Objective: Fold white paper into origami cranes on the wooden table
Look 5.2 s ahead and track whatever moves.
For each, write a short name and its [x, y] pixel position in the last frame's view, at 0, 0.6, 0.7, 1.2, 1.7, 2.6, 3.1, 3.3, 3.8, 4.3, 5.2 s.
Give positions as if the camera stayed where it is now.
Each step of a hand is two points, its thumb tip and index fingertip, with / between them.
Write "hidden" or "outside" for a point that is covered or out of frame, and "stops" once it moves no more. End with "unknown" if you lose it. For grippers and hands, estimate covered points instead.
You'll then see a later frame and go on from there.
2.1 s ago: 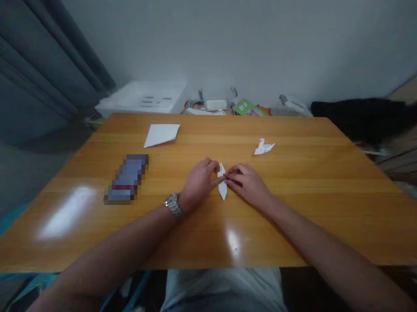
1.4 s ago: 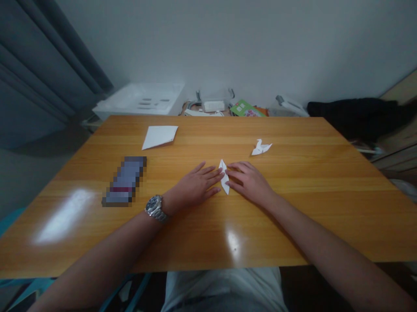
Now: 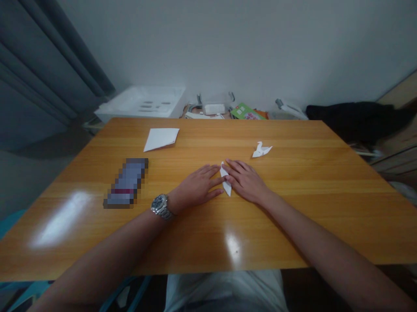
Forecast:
left hand: [222, 192]/[227, 178] [224, 194]/[225, 178] [224, 194]/[226, 178] [223, 193]/[229, 176] [221, 201]/[231, 187] [220, 186]/[224, 176] [220, 186]/[224, 176] [222, 186]/[225, 177] [223, 184]/[222, 181] [223, 181]/[220, 179] [221, 179]/[220, 181]
right hand: [227, 178]/[222, 165] [225, 175]/[222, 163] [224, 174]/[223, 161] [233, 169]/[225, 161] [231, 177]/[226, 167] [230, 181]/[224, 171] [229, 183]/[225, 182] [230, 182]/[225, 180] [229, 183]/[223, 181] [228, 179]/[225, 179] [226, 178]/[226, 179]

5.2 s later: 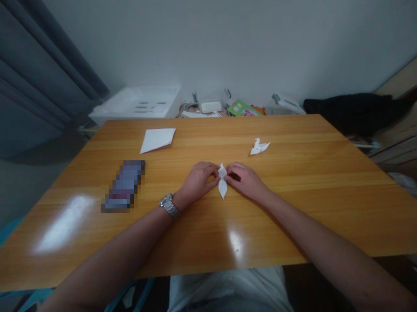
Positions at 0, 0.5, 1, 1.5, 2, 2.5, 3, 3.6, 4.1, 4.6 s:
partly folded white origami paper: [222, 180] [222, 179] [221, 177] [220, 177] [221, 170] stops
left hand: [220, 177]/[219, 180] [221, 176]/[219, 174] [220, 175]/[219, 173] [223, 177]/[223, 173] [224, 186]/[225, 173] [227, 189]/[226, 173] [227, 186]/[225, 173] [225, 184]/[225, 174] [226, 185]/[225, 173] [224, 187]/[224, 175]
right hand: [225, 177]/[224, 177] [226, 176]/[228, 171] [225, 176]/[221, 170] [225, 177]/[220, 169] [227, 178]/[224, 167] [228, 181]/[222, 166] [227, 181]/[220, 167] [227, 182]/[220, 168] [226, 186]/[221, 168] [232, 178]/[229, 161]

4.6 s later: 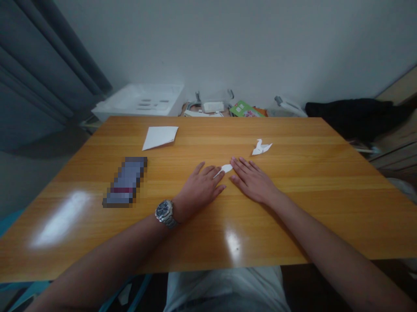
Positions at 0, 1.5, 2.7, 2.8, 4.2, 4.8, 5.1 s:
left hand: [225, 186]/[225, 174] [225, 187]/[226, 173] [224, 182]/[225, 176] [222, 181]/[224, 176] [217, 180]/[226, 175] [223, 184]/[228, 176] [226, 185]/[227, 177]
right hand: [233, 178]/[230, 161] [224, 182]/[220, 165] [231, 176]/[226, 166] [232, 176]/[226, 172] [234, 172]/[230, 172] [234, 172]/[229, 168] [231, 176]/[226, 172]

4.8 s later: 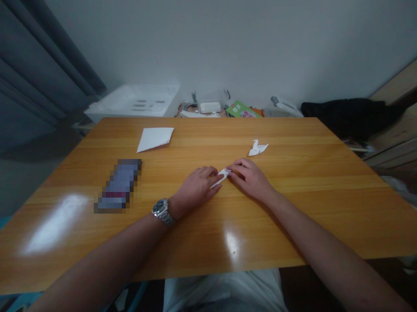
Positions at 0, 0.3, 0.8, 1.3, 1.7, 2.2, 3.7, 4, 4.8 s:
left hand: [220, 186]/[225, 177] [223, 187]/[224, 179] [219, 184]/[220, 173] [220, 184]/[220, 174] [217, 181]/[220, 174] [219, 182]/[219, 179] stops
right hand: [231, 173]/[226, 169] [228, 177]/[223, 174] [229, 178]/[223, 176] [228, 182]/[222, 182] [228, 180]/[222, 180] [227, 183]/[222, 180] [223, 179]/[224, 181] [223, 178]/[224, 179] [224, 178]/[225, 177]

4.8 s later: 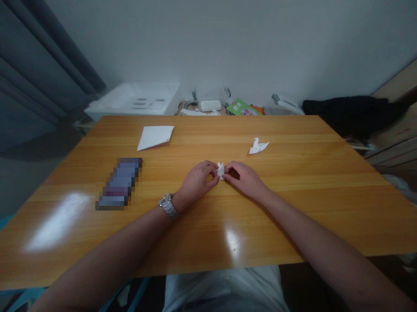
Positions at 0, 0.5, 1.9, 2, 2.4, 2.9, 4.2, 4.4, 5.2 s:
left hand: [219, 176]/[217, 179] [215, 173]/[216, 170] [218, 179]/[220, 175] [218, 181]/[220, 175] [217, 188]/[219, 177] [217, 189]/[219, 177] [217, 188]/[220, 175] stops
right hand: [224, 176]/[225, 175] [224, 178]/[218, 175] [228, 180]/[221, 170] [228, 180]/[221, 170] [228, 182]/[221, 169] [228, 183]/[222, 168] [226, 184]/[220, 171] [227, 182]/[221, 169] [226, 183]/[221, 166]

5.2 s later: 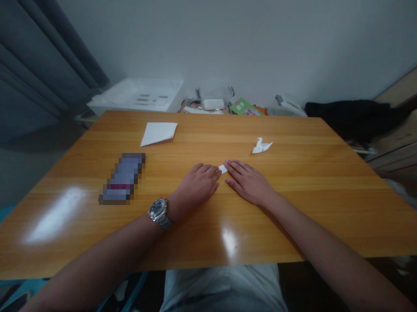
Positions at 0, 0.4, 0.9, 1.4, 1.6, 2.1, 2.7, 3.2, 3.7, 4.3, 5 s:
left hand: [219, 183]/[222, 175] [219, 185]/[223, 174] [219, 187]/[222, 173] [219, 189]/[221, 174] [220, 186]/[222, 175] [220, 184]/[222, 176] [219, 180]/[218, 170] [221, 178]/[221, 173] stops
right hand: [228, 181]/[223, 165] [229, 179]/[227, 162] [223, 183]/[218, 166] [222, 184]/[219, 166] [221, 185]/[218, 166] [223, 181]/[222, 164] [230, 177]/[226, 172] [227, 180]/[223, 175] [227, 177]/[226, 177] stops

